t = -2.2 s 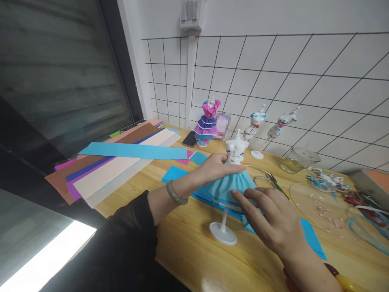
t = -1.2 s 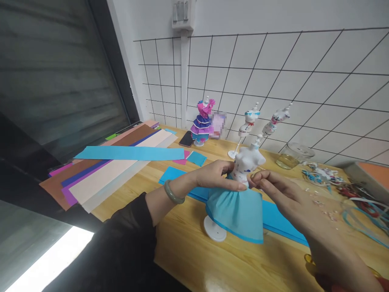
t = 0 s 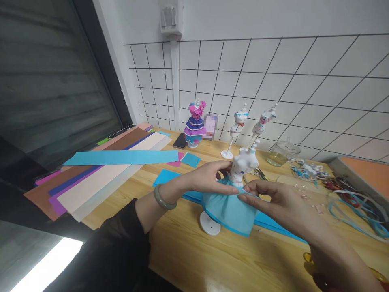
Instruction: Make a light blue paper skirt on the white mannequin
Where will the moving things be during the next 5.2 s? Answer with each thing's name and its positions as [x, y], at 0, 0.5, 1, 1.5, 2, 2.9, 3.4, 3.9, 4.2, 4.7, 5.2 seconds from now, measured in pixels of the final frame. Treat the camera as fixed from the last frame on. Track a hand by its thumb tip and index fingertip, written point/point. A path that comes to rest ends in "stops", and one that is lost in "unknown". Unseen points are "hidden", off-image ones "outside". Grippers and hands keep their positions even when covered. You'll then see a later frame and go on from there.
white mannequin on a stand: [235, 182] [233, 182] [234, 182] [235, 182] [236, 183] [236, 183] [235, 182] [235, 181] [235, 181] [237, 181] [228, 173]
light blue paper skirt: [232, 209] [233, 211] [235, 212] [236, 212] [236, 213] [233, 211] [232, 207] [232, 208] [239, 213] [232, 208] [230, 192]
left hand: [242, 194]/[238, 180] [238, 191]/[238, 179] [237, 193]/[239, 180] [239, 195]/[241, 181] [239, 197]/[242, 182] [244, 190]/[239, 182] [242, 191]/[242, 179] [240, 193]/[245, 180] [239, 194]/[244, 183] [240, 195]/[247, 180] [238, 174]/[237, 170]
right hand: [240, 195]/[244, 202] [241, 195]/[243, 203] [243, 198]/[241, 202] [241, 193]/[245, 199] [240, 193]/[247, 200] [241, 194]/[244, 198] [241, 188]/[246, 198] [245, 193]/[243, 200] [242, 192]/[240, 197] [241, 190]/[244, 194] [240, 188]/[242, 174]

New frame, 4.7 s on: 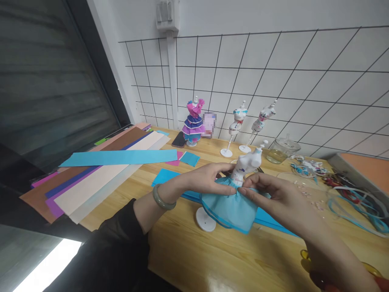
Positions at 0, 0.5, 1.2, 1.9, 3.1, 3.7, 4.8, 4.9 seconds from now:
white mannequin on a stand: [236, 179] [227, 172] [220, 166] [232, 179] [237, 181] stops
light blue paper skirt: [232, 207] [230, 191] [220, 184] [230, 209] [236, 210] [238, 213] stops
left hand: [239, 193]/[246, 178] [238, 172]/[236, 168] [231, 161]/[229, 162] [235, 188]/[241, 177] [240, 195]/[241, 184] [239, 189]/[240, 182] [238, 194]/[239, 183] [238, 195]/[239, 184]
right hand: [240, 189]/[243, 192] [239, 186]/[241, 173] [233, 198]/[226, 199] [247, 180]/[244, 188] [242, 193]/[247, 207] [242, 191]/[247, 204] [243, 190]/[247, 196] [243, 191]/[247, 195]

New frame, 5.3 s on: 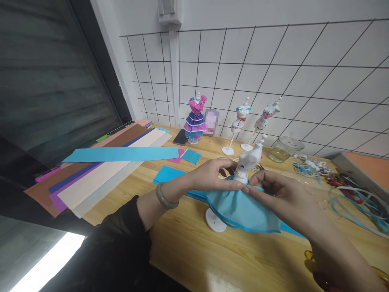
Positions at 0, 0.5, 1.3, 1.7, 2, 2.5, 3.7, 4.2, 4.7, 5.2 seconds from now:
white mannequin on a stand: [239, 178] [226, 167] [224, 165] [236, 174] [237, 177] stops
light blue paper skirt: [241, 208] [233, 184] [226, 182] [239, 204] [240, 207] [240, 206] [240, 207] [240, 204] [248, 210] [249, 215]
left hand: [246, 189]/[241, 177] [235, 166]/[233, 164] [234, 164]/[233, 163] [238, 181]/[241, 173] [241, 184]/[243, 176] [241, 187]/[241, 178] [243, 193]/[244, 179] [245, 187]/[246, 174] [240, 184]/[245, 173] [240, 186]/[243, 178]
right hand: [243, 187]/[249, 189] [239, 197]/[240, 173] [231, 204]/[226, 195] [248, 182]/[248, 185] [244, 186]/[248, 196] [244, 186]/[244, 192] [243, 187]/[246, 188] [242, 185]/[243, 184] [245, 190]/[244, 191] [244, 191]/[240, 195]

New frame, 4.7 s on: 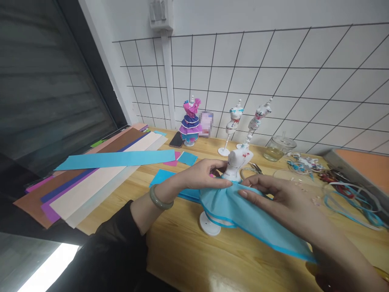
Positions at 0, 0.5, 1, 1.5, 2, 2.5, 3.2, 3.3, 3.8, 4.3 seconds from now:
white mannequin on a stand: [230, 178] [232, 180] [232, 181] [232, 180] [232, 181] [232, 182] [225, 172] [221, 170] [218, 167] [218, 165]
light blue paper skirt: [243, 211] [244, 216] [243, 215] [246, 215] [246, 217] [245, 217] [234, 190] [232, 187] [225, 179] [233, 176]
left hand: [235, 186]/[240, 174] [235, 188]/[238, 179] [235, 191]/[240, 181] [235, 190]/[239, 178] [237, 194]/[243, 183] [238, 195]/[239, 187] [236, 172]/[234, 171] [232, 167]/[231, 167] [227, 162]/[226, 164] [225, 160]/[225, 161]
right hand: [240, 191]/[239, 192] [239, 192]/[235, 196] [239, 191]/[240, 195] [241, 193]/[239, 196] [240, 193]/[237, 197] [239, 188]/[241, 191] [243, 188]/[243, 172] [242, 197]/[239, 176] [233, 194]/[226, 188] [226, 200]/[219, 201]

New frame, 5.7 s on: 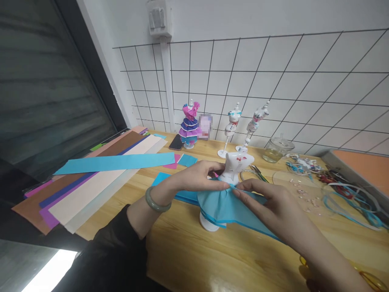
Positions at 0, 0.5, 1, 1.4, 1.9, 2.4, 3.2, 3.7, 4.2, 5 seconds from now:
white mannequin on a stand: [227, 180] [227, 180] [228, 181] [228, 179] [228, 179] [227, 180] [213, 168] [219, 176] [208, 164] [203, 159]
light blue paper skirt: [234, 207] [232, 208] [234, 211] [234, 210] [235, 208] [234, 209] [223, 180] [227, 177] [218, 171] [213, 170]
small dark thread snips: [259, 174] [259, 174] [259, 174] [259, 174] [259, 174] [259, 174] [259, 174] [259, 174] [270, 184] [276, 174]
left hand: [231, 188]/[235, 177] [229, 189]/[235, 177] [230, 189]/[236, 180] [229, 187]/[232, 181] [230, 188]/[237, 178] [235, 191]/[236, 181] [216, 163]/[216, 163] [219, 164]/[215, 167] [209, 154]/[208, 146] [207, 150]/[203, 140]
right hand: [236, 192]/[234, 197] [235, 198]/[229, 201] [235, 195]/[227, 195] [235, 193]/[230, 198] [235, 188]/[236, 192] [235, 186]/[237, 190] [264, 181]/[261, 178] [247, 214]/[250, 202] [269, 186]/[266, 186] [276, 186]/[282, 184]

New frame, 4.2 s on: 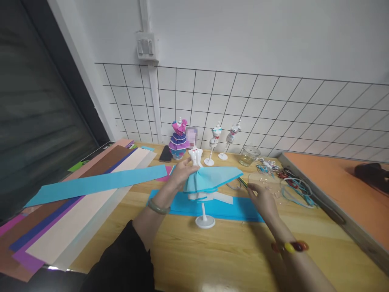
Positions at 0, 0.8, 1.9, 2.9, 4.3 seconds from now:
white mannequin on a stand: [198, 174] [193, 169] [206, 156] [221, 159] [219, 158]
light blue paper skirt: [207, 179] [203, 178] [221, 162] [231, 169] [233, 168]
small dark thread snips: [247, 186] [250, 176] [253, 191] [255, 191] [265, 193]
left hand: [201, 168]/[199, 159] [199, 164]/[194, 154] [210, 154]/[205, 141] [225, 160]/[220, 148] [244, 191]/[239, 192]
right hand: [246, 188]/[245, 187] [251, 186]/[255, 184] [251, 194]/[254, 194] [258, 196]/[253, 193] [265, 199]/[261, 197]

